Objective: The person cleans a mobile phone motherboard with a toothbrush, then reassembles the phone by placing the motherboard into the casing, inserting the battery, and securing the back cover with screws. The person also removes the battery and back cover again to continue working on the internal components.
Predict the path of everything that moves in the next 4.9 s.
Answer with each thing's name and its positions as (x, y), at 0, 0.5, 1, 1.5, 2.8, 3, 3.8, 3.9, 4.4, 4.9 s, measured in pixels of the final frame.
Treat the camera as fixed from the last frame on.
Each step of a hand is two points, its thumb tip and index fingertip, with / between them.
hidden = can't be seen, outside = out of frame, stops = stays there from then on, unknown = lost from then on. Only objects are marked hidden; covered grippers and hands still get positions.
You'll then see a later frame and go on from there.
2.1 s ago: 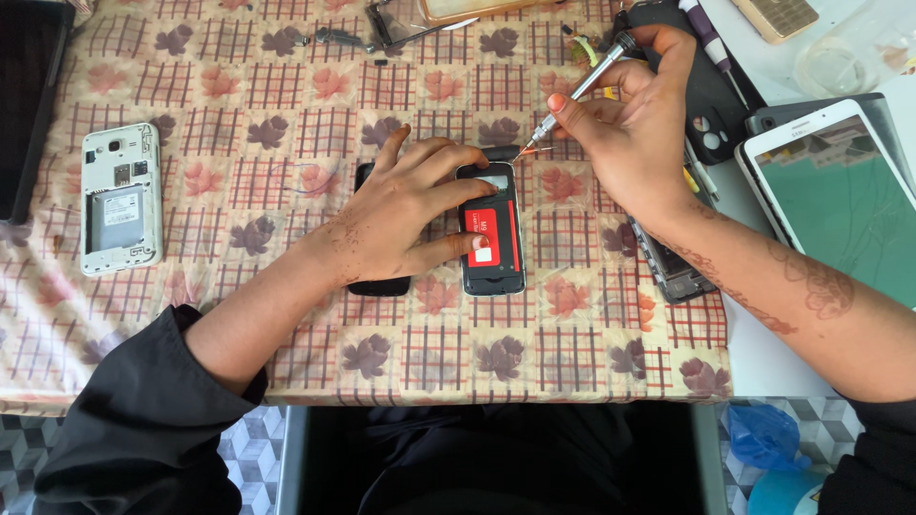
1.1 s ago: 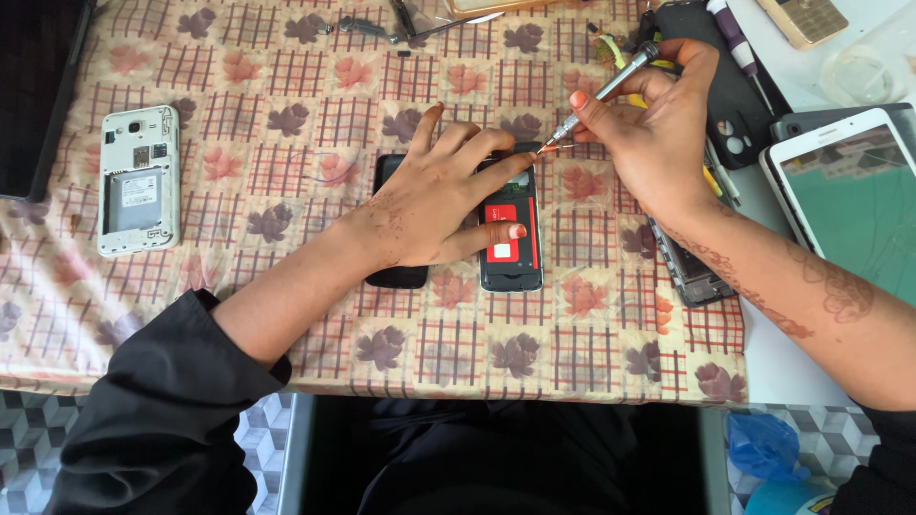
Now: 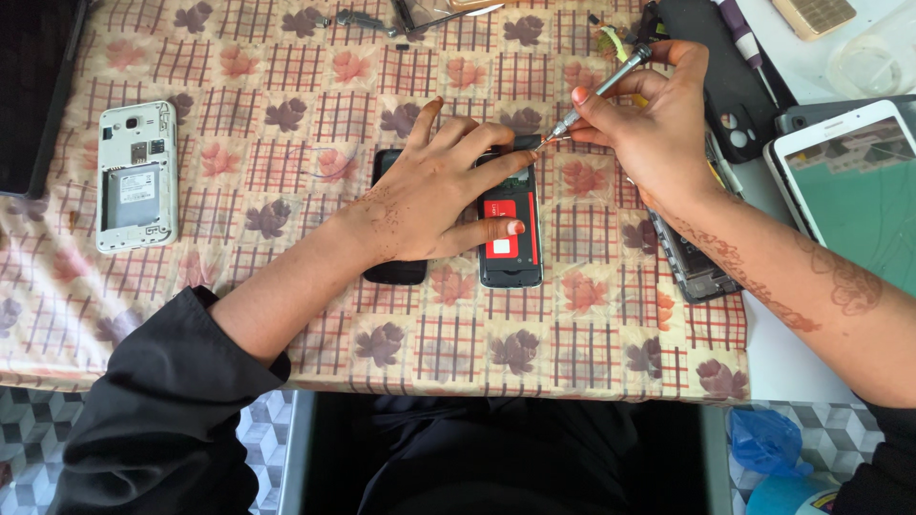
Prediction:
silver precision screwdriver: (595, 96) (607, 78) (587, 96) (570, 115) (551, 129) (553, 130) (538, 136) (535, 134) (528, 104) (530, 113)
small black phone body: (510, 220) (508, 222) (489, 238) (486, 241) (490, 241) (487, 240) (485, 240) (489, 231) stops
red phone battery: (508, 229) (507, 231) (486, 245) (484, 248) (488, 248) (486, 249) (484, 245) stops
orange and black screwdriver: (521, 143) (521, 143) (518, 149) (515, 151) (508, 95) stops
left hand: (507, 229)/(524, 158) (506, 234)/(516, 155) (476, 251)/(492, 189) (473, 256)/(489, 196) (487, 259)/(493, 141) (484, 258)/(489, 136) (466, 302)/(506, 173) (468, 291)/(495, 162) (453, 255)/(476, 121) (385, 218)/(390, 201)
right hand: (587, 91)/(644, 52) (595, 83)/(677, 29) (567, 113)/(650, 43) (550, 139)/(621, 59) (548, 153)/(586, 97) (534, 153)/(586, 78) (536, 150)/(571, 99) (537, 142)/(565, 91) (524, 99)/(547, 31) (529, 114)/(569, 59)

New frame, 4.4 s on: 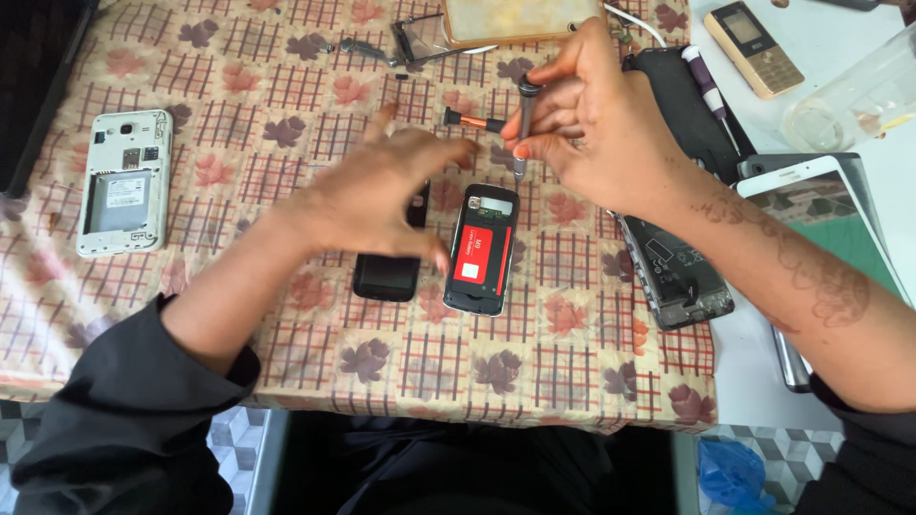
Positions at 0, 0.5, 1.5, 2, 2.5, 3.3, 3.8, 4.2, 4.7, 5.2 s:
silver precision screwdriver: (524, 134) (525, 143) (543, 127) (553, 125) (522, 164) (519, 168) (518, 168) (519, 178) (510, 189) (508, 195)
small black phone body: (481, 249) (481, 249) (481, 249) (477, 250) (476, 247) (476, 248) (475, 248) (479, 240) (462, 216) (463, 215)
red phone battery: (479, 256) (479, 256) (479, 256) (476, 258) (474, 257) (476, 256) (475, 256) (477, 247) (461, 223) (462, 223)
left hand: (444, 271)/(473, 147) (382, 231)/(388, 215) (414, 236)/(421, 227) (466, 249)/(475, 241) (459, 295)/(457, 235) (449, 319)/(477, 130) (446, 320)/(477, 138) (441, 307)/(483, 163) (433, 286)/(467, 174) (433, 290)/(465, 180)
right hand: (520, 130)/(545, 73) (524, 144)/(563, 99) (535, 133)/(589, 83) (543, 133)/(608, 70) (517, 166)/(557, 98) (515, 171)/(553, 101) (512, 170)/(550, 100) (521, 178)/(555, 102) (511, 200)/(536, 125) (509, 208)/(533, 131)

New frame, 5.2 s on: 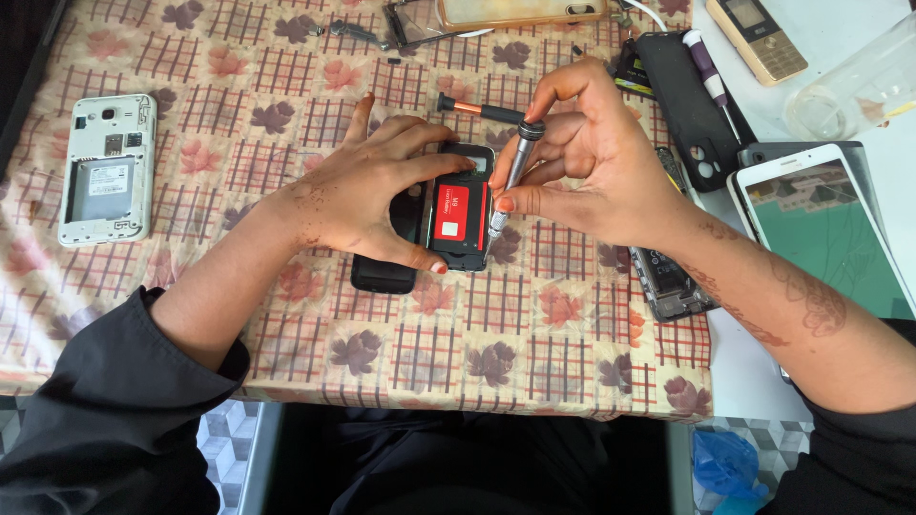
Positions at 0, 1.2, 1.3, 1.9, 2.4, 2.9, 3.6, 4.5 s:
silver precision screwdriver: (510, 186) (505, 194) (505, 194) (527, 185) (508, 208) (507, 208) (500, 233) (486, 253)
left hand: (429, 284)/(463, 170) (458, 332)/(477, 277) (461, 328)/(471, 271) (448, 290)/(473, 248) (440, 291)/(480, 225) (443, 294)/(480, 225) (439, 291)/(479, 222) (450, 275)/(479, 229)
right hand: (509, 199)/(537, 118) (505, 208)/(530, 126) (504, 208)/(528, 125) (524, 198)/(566, 116) (507, 228)/(537, 156) (504, 228)/(537, 156) (506, 282)/(532, 212) (484, 295)/(510, 239)

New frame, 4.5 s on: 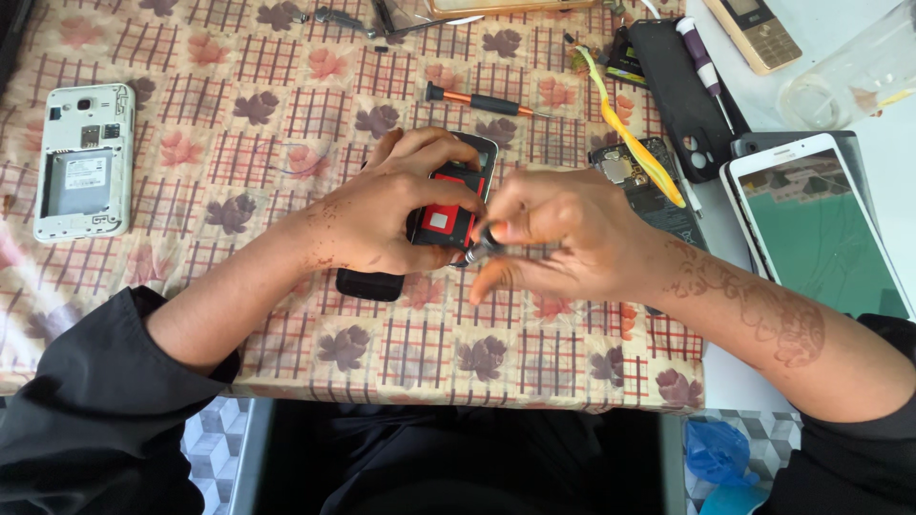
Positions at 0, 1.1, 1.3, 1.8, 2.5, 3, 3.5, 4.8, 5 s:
silver precision screwdriver: (478, 248) (479, 261) (480, 251) (490, 232) (483, 230) (477, 253) (484, 235) stops
right hand: (477, 291)/(503, 233) (471, 323)/(481, 252) (476, 268)/(482, 230) (491, 247)/(515, 191) (488, 252)/(509, 205) (476, 287)/(493, 244) (485, 249)/(503, 198) (485, 265)/(493, 208) (486, 264)/(498, 204)

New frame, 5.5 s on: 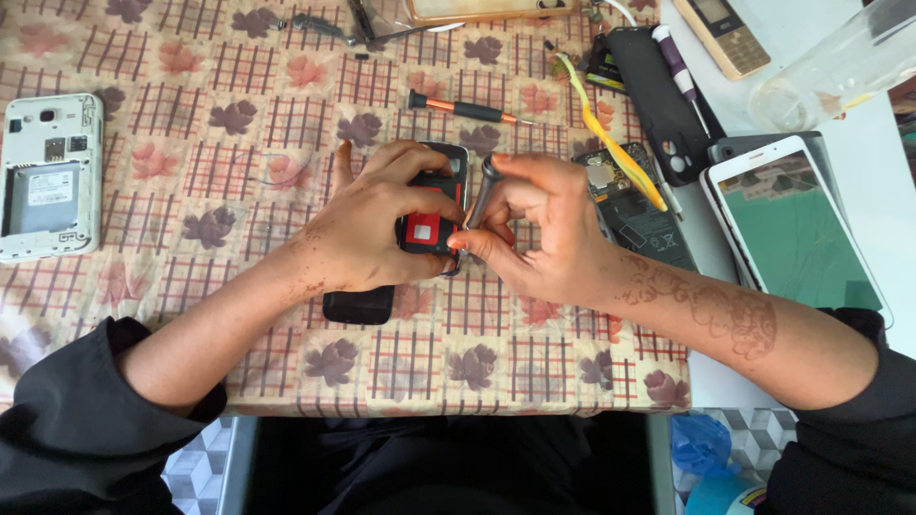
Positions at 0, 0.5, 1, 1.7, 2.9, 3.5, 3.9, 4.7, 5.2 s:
silver precision screwdriver: (478, 205) (507, 149) (522, 156) (487, 216) (488, 185) (494, 200) (493, 199) (521, 158) (529, 150)
small black phone body: (432, 209) (433, 207) (434, 208) (439, 206) (442, 207) (454, 193) (451, 194) (455, 209) (452, 225)
red phone battery: (429, 220) (432, 214) (433, 215) (438, 215) (441, 235) (450, 222) (445, 224) (451, 226) (451, 232)
black phone back cover: (365, 257) (365, 257) (366, 242) (326, 210) stops
left hand: (437, 277)/(447, 229) (412, 227)/(426, 165) (369, 191)/(365, 159) (373, 150)/(358, 134) (422, 201)/(403, 169) (434, 211)/(429, 126) (433, 211)/(431, 124) (440, 259)/(444, 105) (433, 291)/(454, 187)
right hand: (463, 245)/(500, 161) (506, 148)/(535, 86) (518, 152)/(527, 76) (456, 287)/(459, 147) (471, 240)/(459, 191) (474, 248)/(464, 214) (470, 254)/(464, 218) (477, 204)/(480, 151) (510, 159)/(517, 138)

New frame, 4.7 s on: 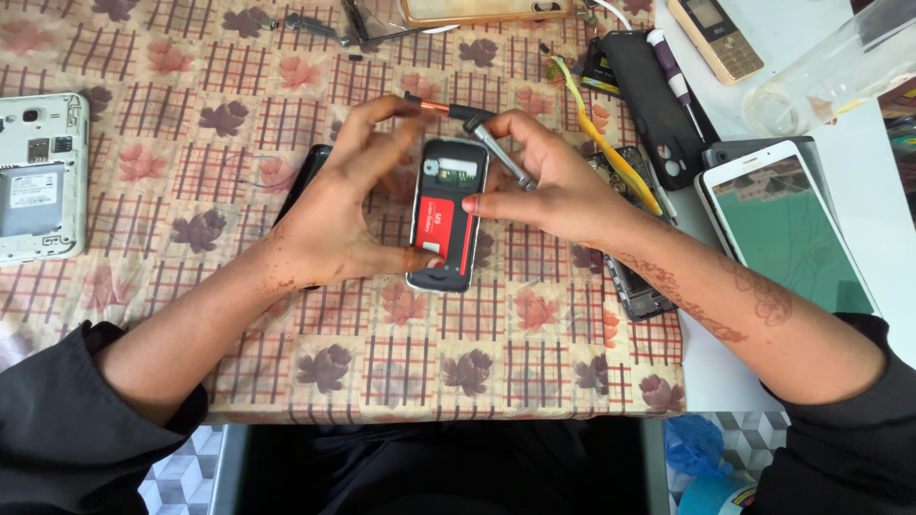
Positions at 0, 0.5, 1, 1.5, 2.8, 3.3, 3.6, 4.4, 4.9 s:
silver precision screwdriver: (512, 164) (520, 156) (533, 176) stops
red phone battery: (442, 232) (442, 237) (441, 238) (443, 238) (458, 150) (417, 127) (387, 120) (398, 124) (398, 124)
yellow toothbrush: (594, 134) (594, 134) (594, 134) (594, 134) (594, 134) (587, 124) (584, 119) (525, 161) (519, 166)
left hand: (431, 265)/(434, 111) (425, 297)/(445, 193) (412, 322)/(432, 156) (410, 312)/(433, 145) (342, 220)/(342, 144) (381, 155)/(376, 138) (371, 133)/(351, 103) (407, 304)/(430, 124) (413, 311)/(432, 141)
right hand: (469, 210)/(471, 156) (501, 164)/(508, 144) (446, 294)/(443, 199) (442, 287)/(449, 209) (492, 153)/(495, 115) (528, 108)/(527, 95) (576, 136)/(602, 94) (521, 178)/(513, 159) (508, 181)/(517, 169)

